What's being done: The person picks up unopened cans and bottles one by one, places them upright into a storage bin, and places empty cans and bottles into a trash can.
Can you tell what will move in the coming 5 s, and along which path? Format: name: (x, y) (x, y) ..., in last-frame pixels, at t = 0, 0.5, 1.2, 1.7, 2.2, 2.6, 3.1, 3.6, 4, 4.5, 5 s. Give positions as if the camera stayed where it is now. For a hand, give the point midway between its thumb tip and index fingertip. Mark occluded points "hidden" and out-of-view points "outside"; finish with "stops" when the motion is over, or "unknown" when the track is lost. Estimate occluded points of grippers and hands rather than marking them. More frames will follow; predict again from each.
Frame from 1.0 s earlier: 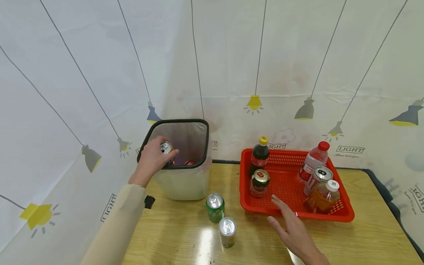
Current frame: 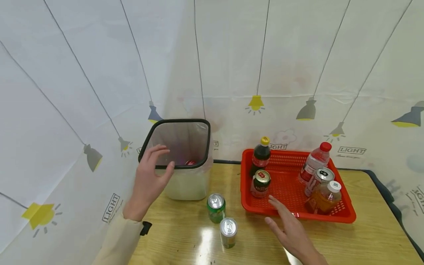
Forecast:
slim silver can: (229, 233) (229, 233) (229, 233) (229, 233) (229, 231) (231, 232) (238, 232) (261, 226) (288, 216) (295, 175) (285, 167)
left hand: (174, 156) (183, 181) (192, 203) (193, 207) (193, 207) (192, 207) (194, 208) (207, 206) (227, 208) (243, 215) (240, 218)
right hand: (264, 204) (255, 205) (232, 214) (225, 214) (222, 219) (222, 225) (230, 224) (250, 218) (276, 204) (286, 162) (279, 158)

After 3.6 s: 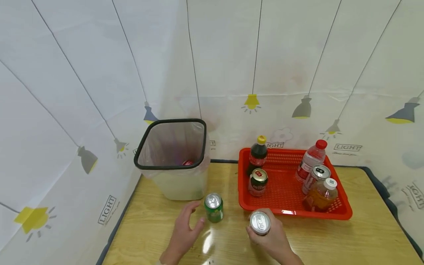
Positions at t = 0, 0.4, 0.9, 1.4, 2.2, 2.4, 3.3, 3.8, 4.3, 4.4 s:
slim silver can: (259, 225) (286, 214) (292, 173) (282, 165) (276, 165) stops
left hand: (204, 206) (224, 207) (241, 214) (238, 217) (233, 218) (232, 219) (220, 211) (210, 207) (208, 204) (209, 203)
right hand: (248, 217) (273, 202) (282, 160) (275, 156) (267, 164) (267, 165) (295, 176) (334, 190) (334, 197) (333, 199)

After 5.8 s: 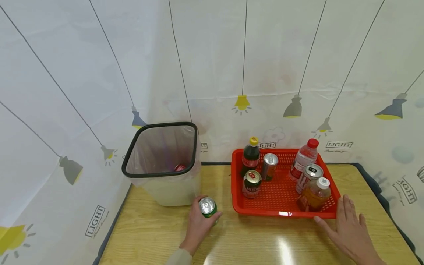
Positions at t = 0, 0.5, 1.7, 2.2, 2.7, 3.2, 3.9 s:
green soda can: (208, 209) (209, 210) (245, 190) (254, 192) (254, 193) (255, 194) (252, 197)
left hand: (214, 200) (214, 201) (251, 182) (256, 184) (257, 187) (256, 189) unknown

